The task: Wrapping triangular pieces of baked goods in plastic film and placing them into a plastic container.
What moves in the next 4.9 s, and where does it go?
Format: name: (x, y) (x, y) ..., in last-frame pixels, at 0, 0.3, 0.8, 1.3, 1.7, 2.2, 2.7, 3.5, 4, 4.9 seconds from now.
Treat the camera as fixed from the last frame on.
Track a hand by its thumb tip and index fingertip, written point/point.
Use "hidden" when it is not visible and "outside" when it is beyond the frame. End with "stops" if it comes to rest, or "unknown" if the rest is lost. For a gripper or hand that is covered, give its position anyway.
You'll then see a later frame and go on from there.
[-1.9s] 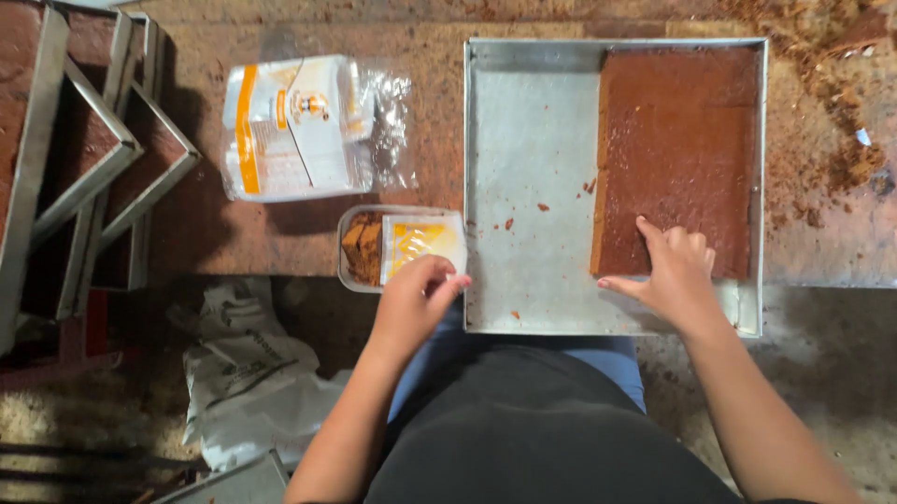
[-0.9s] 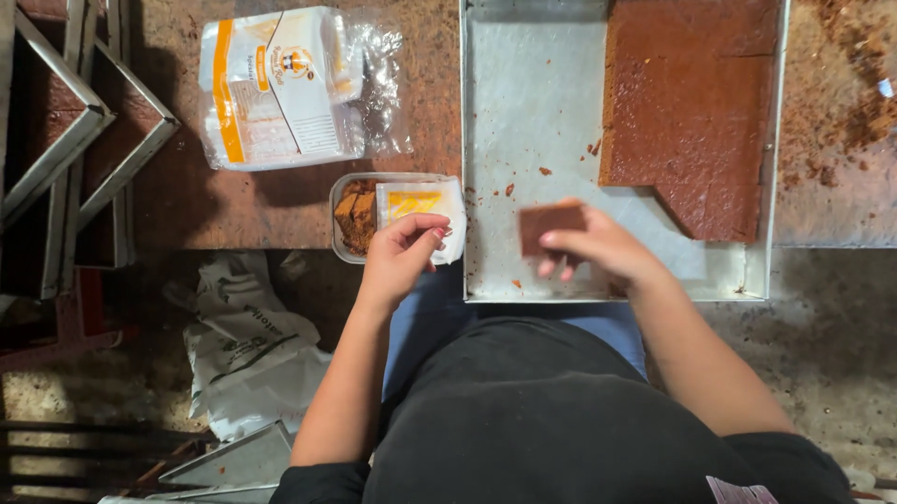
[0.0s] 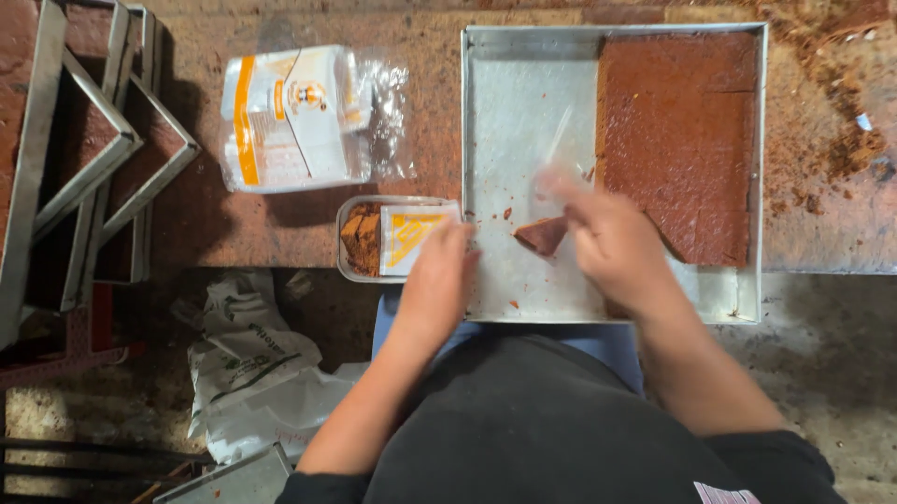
large brown cake slab: (676, 140) (676, 140) (676, 140) (676, 140) (676, 140) (676, 140) (677, 139) (697, 148) stops
triangular brown cake piece: (541, 235) (544, 247) (497, 263) hidden hidden hidden hidden hidden hidden hidden
triangular brown cake piece: hidden hidden (623, 296) (623, 296) (580, 228) (559, 187) hidden hidden hidden hidden
clear plastic wrapper with yellow print: (418, 235) (424, 237) (461, 228) hidden hidden hidden hidden hidden hidden hidden
clear plastic wrapper with yellow print: hidden hidden (413, 244) (419, 233) (417, 235) (557, 226) hidden hidden hidden hidden
left hand: (476, 250)/(471, 225) (456, 259)/(454, 251) (481, 267)/(492, 224) (458, 264)/(440, 271) (452, 256)/(463, 242) (515, 297)/(537, 271) (514, 301)/(526, 290) (455, 254)/(446, 252) (437, 253)/(459, 225) (455, 261)/(455, 259)
right hand: (570, 213)/(537, 183) (550, 263)/(534, 206) (506, 281)/(492, 264) (669, 212)/(660, 196) (602, 242)/(603, 218) (587, 209)/(552, 184) (585, 82)/(648, 40) (569, 202)/(567, 171) (586, 246)/(587, 220) (563, 267)/(558, 217)

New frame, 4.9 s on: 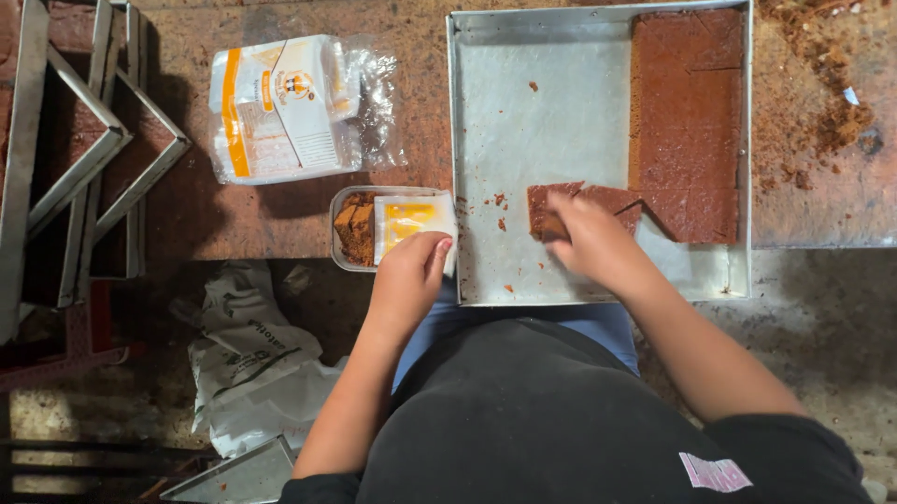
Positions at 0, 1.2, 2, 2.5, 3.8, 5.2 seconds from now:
triangular brown cake piece: hidden (543, 165) (495, 200) (536, 216) hidden hidden
triangular brown cake piece: hidden hidden (553, 189) (553, 189) (474, 252) (535, 190)
clear plastic wrapper with yellow print: hidden (415, 219) (411, 224) (537, 244) hidden hidden
clear plastic wrapper with yellow print: hidden hidden hidden (410, 232) (444, 231) (533, 204)
left hand: (448, 245)/(449, 243) (444, 253)/(442, 246) (432, 255)/(444, 215) (511, 291)/(541, 274) (463, 259)/(477, 219) (514, 278)/(554, 243)
right hand: (556, 249)/(550, 199) (576, 195)/(570, 175) (519, 219)/(508, 193) (556, 243)/(528, 214) (488, 262)/(470, 265) (543, 215)/(530, 180)

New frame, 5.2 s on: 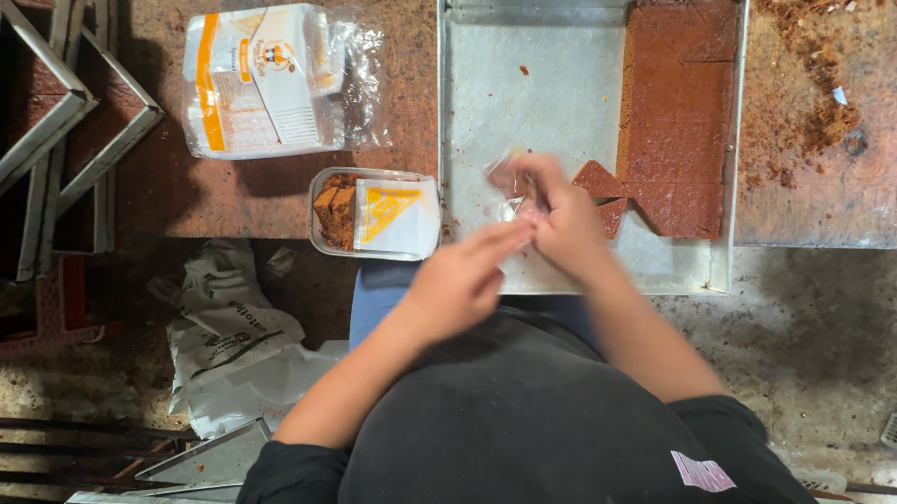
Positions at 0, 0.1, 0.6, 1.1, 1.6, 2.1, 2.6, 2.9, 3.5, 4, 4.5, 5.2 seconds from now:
large brown cake slab: (677, 118) (677, 118) (677, 118) (677, 118) (677, 118) (677, 118) (677, 118) (677, 118) (658, 122) (656, 123) hidden hidden
triangular brown cake piece: (521, 179) (540, 233) hidden hidden hidden hidden hidden hidden hidden hidden hidden hidden
triangular brown cake piece: (597, 181) (597, 181) (597, 167) (498, 218) (470, 220) hidden hidden hidden hidden hidden hidden hidden
triangular brown cake piece: (611, 216) (611, 216) (611, 216) (611, 216) (611, 216) (582, 224) (491, 230) (487, 207) hidden hidden hidden hidden
triangular brown cake piece: hidden hidden hidden hidden hidden hidden hidden hidden hidden hidden (491, 171) (484, 237)
triangular brown cake piece: hidden hidden hidden hidden hidden hidden hidden hidden hidden hidden (493, 186) (477, 267)
clear plastic wrapper with yellow print: (519, 193) (551, 252) hidden hidden hidden hidden hidden hidden hidden hidden hidden hidden
clear plastic wrapper with yellow print: (395, 216) (395, 216) (394, 212) (394, 215) (468, 227) hidden hidden hidden hidden hidden hidden hidden
clear plastic wrapper with yellow print: hidden hidden hidden hidden (391, 221) (394, 212) (381, 218) (498, 213) hidden hidden hidden hidden
left hand: (497, 268)/(538, 234) (450, 225)/(465, 200) (437, 240)/(423, 234) (423, 256)/(434, 243) (499, 288)/(513, 270) (438, 241)/(429, 233) (442, 250)/(457, 201) (518, 276)/(548, 243) (520, 306)/(540, 253) (521, 306)/(534, 266) (532, 296)/(542, 272) (410, 224)/(418, 214)
right hand: (528, 205)/(517, 169) (568, 227)/(522, 226) (585, 179)/(589, 160) (514, 234)/(507, 212) (506, 244)/(509, 220) (606, 254)/(583, 206) (533, 247)/(526, 228) (531, 224)/(544, 197) (645, 39)/(715, 2) (580, 39)/(639, 1) (489, 209)/(483, 139) (499, 254)/(499, 227)

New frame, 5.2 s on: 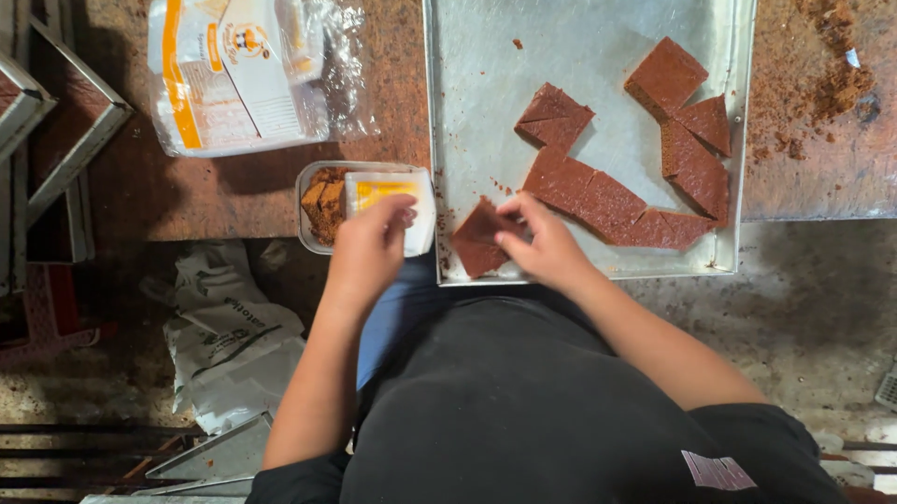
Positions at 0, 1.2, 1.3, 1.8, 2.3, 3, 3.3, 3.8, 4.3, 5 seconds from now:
triangular brown cake piece: (478, 256) (466, 256) (476, 252) (483, 204) (522, 130) hidden hidden hidden hidden hidden
triangular brown cake piece: (555, 105) (555, 105) (555, 105) (555, 105) (552, 113) (549, 124) (475, 214) hidden hidden hidden
triangular brown cake piece: (552, 132) (552, 132) (552, 132) (552, 132) (552, 132) (552, 132) (552, 132) (514, 182) (451, 226) hidden
clear plastic wrapper with yellow print: hidden (390, 206) (389, 204) (384, 209) (512, 141) hidden hidden hidden hidden hidden
clear plastic wrapper with yellow print: hidden hidden hidden hidden (382, 210) (388, 192) (442, 186) hidden hidden hidden
clear plastic wrapper with yellow print: hidden hidden hidden hidden hidden hidden (380, 198) (386, 193) (430, 178) hidden
clear plastic wrapper with yellow print: hidden hidden hidden hidden hidden hidden hidden hidden (376, 202) (393, 191)
left hand: (406, 216)/(414, 205) (429, 222)/(432, 214) (424, 219)/(417, 216) (416, 219)/(433, 195) (441, 230)/(431, 200) (410, 211)/(414, 209) (466, 221)/(475, 171) (436, 225)/(421, 220) (442, 208)/(454, 165) (427, 227)/(430, 214)
right hand: (500, 241)/(500, 213) (470, 280)/(455, 225) (474, 276)/(458, 232) (514, 225)/(504, 197) (552, 177)/(492, 111) (556, 135)/(571, 120) (482, 233)/(469, 206) (553, 181)/(530, 118) (482, 226)/(457, 201) (574, 168)/(595, 134)

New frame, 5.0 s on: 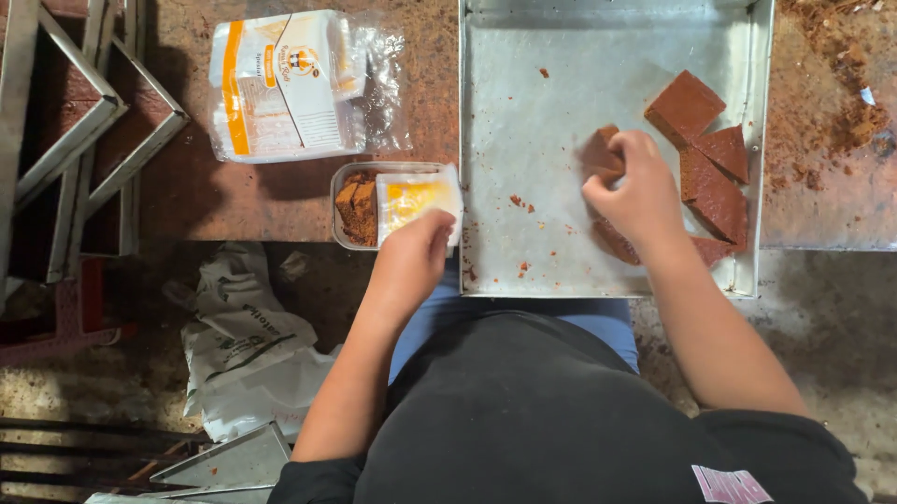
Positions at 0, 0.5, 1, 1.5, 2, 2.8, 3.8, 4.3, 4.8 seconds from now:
triangular brown cake piece: (603, 148) (492, 212) hidden hidden hidden hidden hidden hidden hidden
triangular brown cake piece: hidden (548, 195) (548, 195) (492, 213) (580, 100) hidden hidden hidden hidden
triangular brown cake piece: hidden (604, 233) (604, 233) (604, 233) (604, 233) (597, 182) (469, 217) hidden hidden
triangular brown cake piece: hidden hidden hidden hidden hidden (600, 211) (539, 233) (507, 245) (496, 237)
clear plastic wrapper with yellow print: (418, 202) (461, 194) hidden hidden hidden hidden hidden hidden hidden
clear plastic wrapper with yellow print: hidden (406, 212) (408, 209) (406, 212) (575, 123) hidden hidden hidden hidden
clear plastic wrapper with yellow print: hidden hidden hidden hidden (408, 216) (410, 204) (494, 213) hidden hidden
clear plastic wrapper with yellow print: hidden hidden hidden hidden hidden hidden (403, 217) (409, 203) (443, 204)
left hand: (448, 236)/(452, 224) (476, 224)/(492, 178) (460, 231)/(454, 223) (446, 241)/(465, 202) (478, 372)/(474, 338) (448, 239)/(440, 231) (515, 262)/(538, 236) (455, 226)/(450, 218) (472, 229)/(483, 189)
right hand: (590, 185)/(610, 154) (504, 241)/(482, 210) (579, 134)/(559, 115) (511, 229)/(497, 199) (610, 204)/(572, 160) (593, 219)/(602, 164) (529, 267)/(523, 275) (514, 255)/(492, 203) (505, 252)/(482, 226)

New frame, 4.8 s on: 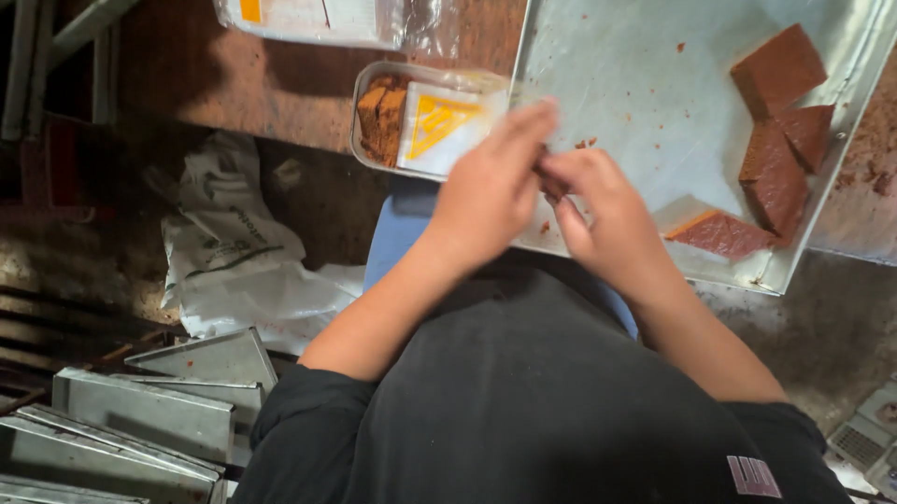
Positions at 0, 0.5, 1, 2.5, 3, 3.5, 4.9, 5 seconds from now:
square brown cake piece: (778, 70) (778, 70) (648, 135) (565, 161) hidden hidden hidden hidden
triangular brown cake piece: (809, 133) (809, 133) (809, 133) (809, 133) (745, 142) (687, 150) hidden hidden
triangular brown cake piece: (712, 232) (712, 232) (712, 232) (712, 232) (712, 232) (712, 232) (677, 185) (635, 173)
left hand: (527, 165)/(556, 118) (478, 179)/(483, 166) (492, 170)/(504, 162) (546, 162)/(578, 107) (471, 189)/(483, 173) (484, 177)/(489, 165) (497, 167)/(503, 152) (498, 173)/(525, 133)
right hand: (554, 199)/(538, 164) (860, 35)/outside (669, 124)/(686, 104) (572, 182)/(561, 143) (802, 120)/(779, 72) (694, 169)/(722, 143) (660, 196)/(681, 147) (645, 193)/(644, 162)

